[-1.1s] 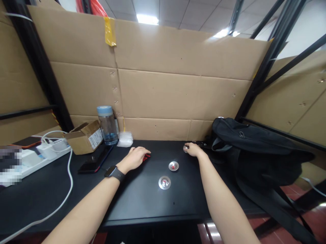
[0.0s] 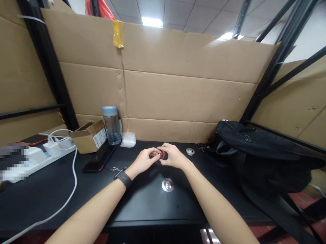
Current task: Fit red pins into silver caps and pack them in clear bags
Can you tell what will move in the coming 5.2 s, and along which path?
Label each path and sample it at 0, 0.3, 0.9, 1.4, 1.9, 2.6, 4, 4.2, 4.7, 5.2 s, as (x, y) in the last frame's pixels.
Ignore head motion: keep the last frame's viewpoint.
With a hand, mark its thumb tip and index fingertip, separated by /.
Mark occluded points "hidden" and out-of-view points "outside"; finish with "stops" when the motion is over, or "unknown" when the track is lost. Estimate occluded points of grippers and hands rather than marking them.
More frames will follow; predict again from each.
silver cap: (164, 155) (163, 155) (181, 143) (188, 148) (189, 150) (190, 151) hidden hidden hidden hidden
silver cap: (168, 184) (168, 184) (168, 184) (169, 185) (166, 179) (159, 163) (189, 150) stops
red pin: (168, 184) (168, 184) (168, 184) (169, 182) (166, 175) (159, 160) hidden hidden hidden hidden
left hand: (161, 156)/(162, 155) (161, 154)/(160, 155) (144, 155)/(144, 156) (172, 192)/(174, 186) (167, 175)/(169, 177) (159, 161)/(155, 160) (144, 156)/(142, 157) stops
right hand: (161, 161)/(156, 152) (159, 160)/(154, 149) (177, 148)/(179, 142) (186, 151)/(188, 147) (187, 155)/(188, 148) (160, 172)/(157, 162) (189, 155)/(192, 150) (189, 155)/(190, 150) (188, 155)/(187, 148) (188, 153)/(189, 145)

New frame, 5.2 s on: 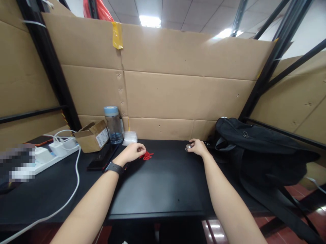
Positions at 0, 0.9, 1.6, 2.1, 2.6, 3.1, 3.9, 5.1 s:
silver cap: hidden hidden hidden hidden hidden hidden (188, 150) (176, 145)
left hand: (146, 152)/(146, 154) (146, 153)/(145, 155) (147, 153)/(145, 154) (151, 161)/(148, 147) (150, 160)/(150, 151) (150, 159)/(150, 152) (153, 151)/(154, 154) (158, 150)/(159, 152)
right hand: (188, 150)/(189, 143) (189, 151)/(188, 144) (188, 152)/(188, 144) (167, 153)/(168, 146) (163, 154)/(164, 148) (164, 156)/(165, 149) (188, 149)/(185, 144) (176, 147)/(176, 140)

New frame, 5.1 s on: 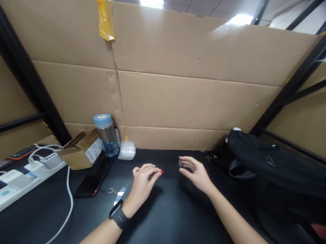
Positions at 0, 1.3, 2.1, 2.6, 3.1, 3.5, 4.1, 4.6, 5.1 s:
silver cap: (181, 163) (166, 172) (167, 172) (168, 175) (175, 185) (176, 181) stops
silver cap: hidden (194, 162) (194, 162) (194, 162) (194, 162) (193, 162) (193, 162) (173, 165) (165, 173)
red pin: (161, 172) (160, 177) (164, 176) (168, 181) (173, 186) (176, 186) (176, 186) (176, 186) hidden
red pin: hidden hidden hidden hidden hidden (154, 174) (159, 171) (160, 171) (161, 175)
left hand: (161, 173)/(161, 174) (159, 176)/(161, 178) (159, 176)/(162, 176) (162, 180)/(167, 174) (151, 175)/(157, 171) (151, 174)/(152, 175) (157, 173)/(159, 171) (157, 171)/(159, 171) (159, 175)/(161, 177)
right hand: (182, 169)/(181, 159) (163, 185)/(166, 175) (167, 176)/(165, 178) (170, 178)/(169, 180) (174, 184)/(175, 187) (192, 164)/(190, 156) (194, 165)/(191, 162) (174, 171)/(174, 163) (165, 184)/(167, 173)

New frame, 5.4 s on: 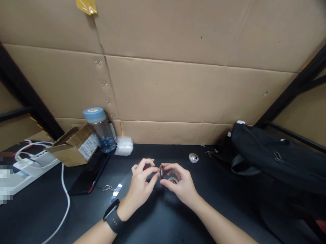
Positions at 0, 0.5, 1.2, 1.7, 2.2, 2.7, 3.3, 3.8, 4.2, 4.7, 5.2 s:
silver cap: (173, 180) (173, 180) (173, 180) (173, 180) (173, 180) (172, 185) (176, 187) (176, 188) (180, 190) (184, 194) (184, 196)
silver cap: (161, 171) (162, 171) (161, 172) (162, 176) (161, 183) (164, 193) stops
red pin: (160, 171) (161, 172) (164, 173) (164, 177) (165, 181) (164, 191) (165, 195) stops
left hand: (157, 172)/(160, 173) (158, 173)/(161, 174) (157, 174)/(160, 174) (157, 171)/(160, 167) (163, 186)/(166, 180) (166, 194)/(168, 194) (169, 199)/(170, 197) (126, 155)/(127, 148) (122, 154)/(123, 153) (123, 154)/(124, 153) (125, 150)/(126, 149)
right hand: (162, 183)/(165, 171) (162, 183)/(166, 171) (163, 181)/(164, 174) (167, 175)/(166, 178) (168, 177)/(166, 178) (176, 185)/(173, 186) (179, 190)/(177, 190) (178, 180)/(178, 179) (177, 183)/(177, 181) (179, 185)/(177, 183) (179, 186)/(178, 183)

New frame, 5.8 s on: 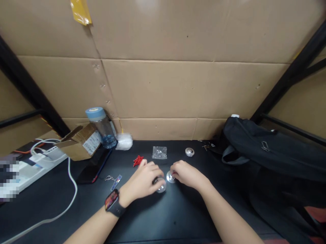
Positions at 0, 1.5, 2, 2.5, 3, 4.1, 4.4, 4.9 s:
silver cap: (171, 177) (160, 162) (160, 164) (170, 155) (179, 149) (170, 169) (169, 164) (164, 160)
silver cap: (161, 186) (160, 163) (159, 165) (170, 156) (179, 149) (170, 169) (168, 164) (164, 159)
clear plastic bag: (159, 152) (159, 152) (159, 152) (159, 152) (163, 157) (161, 161) stops
red pin: hidden hidden (164, 166) (174, 156) (183, 150) hidden hidden hidden
red pin: hidden hidden hidden (166, 154) (175, 148) (167, 166) (167, 162) hidden
left hand: (163, 180)/(162, 179) (157, 163)/(158, 164) (156, 162)/(157, 164) (156, 157)/(153, 144) (164, 173)/(168, 161) (165, 187)/(173, 176) (163, 187)/(172, 175) (160, 185)/(170, 177)
right hand: (175, 175)/(173, 179) (164, 163)/(163, 164) (160, 171)/(160, 158) (168, 162)/(171, 150) (177, 154)/(179, 144) (173, 170)/(170, 168) (172, 167)/(174, 165) (165, 163)/(169, 158)

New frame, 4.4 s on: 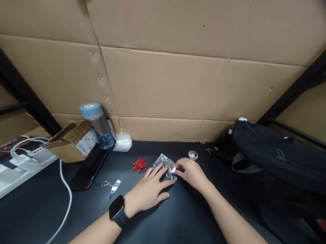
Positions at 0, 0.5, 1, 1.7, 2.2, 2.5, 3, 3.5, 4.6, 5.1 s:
silver cap: (172, 169) (167, 163) (166, 163) (166, 166) (166, 168) (166, 170) (169, 172) (160, 160) (140, 144) (140, 144)
silver cap: (171, 168) (167, 163) (165, 162) (166, 166) (166, 168) (166, 170) (169, 172) (160, 160) (140, 144) (140, 144)
clear plastic bag: (165, 165) (165, 165) (164, 165) (165, 163) (165, 167) (165, 170) (168, 170) (160, 159) (140, 144) (140, 144)
left hand: (166, 194)/(176, 181) (162, 192)/(174, 183) (152, 178)/(165, 178) (156, 168)/(157, 169) (159, 172)/(165, 167) (162, 175)/(165, 169) (161, 171)/(166, 166) (162, 174)/(167, 172) (144, 173)/(143, 173) (154, 174)/(154, 177)
right hand: (176, 171)/(177, 170) (168, 167)/(172, 162) (170, 172)/(169, 163) (171, 168)/(173, 169) (175, 170)/(166, 165) (171, 169)/(165, 166) (171, 165)/(167, 162) (165, 161)/(164, 156) (192, 154)/(190, 146) (193, 159)/(189, 152)

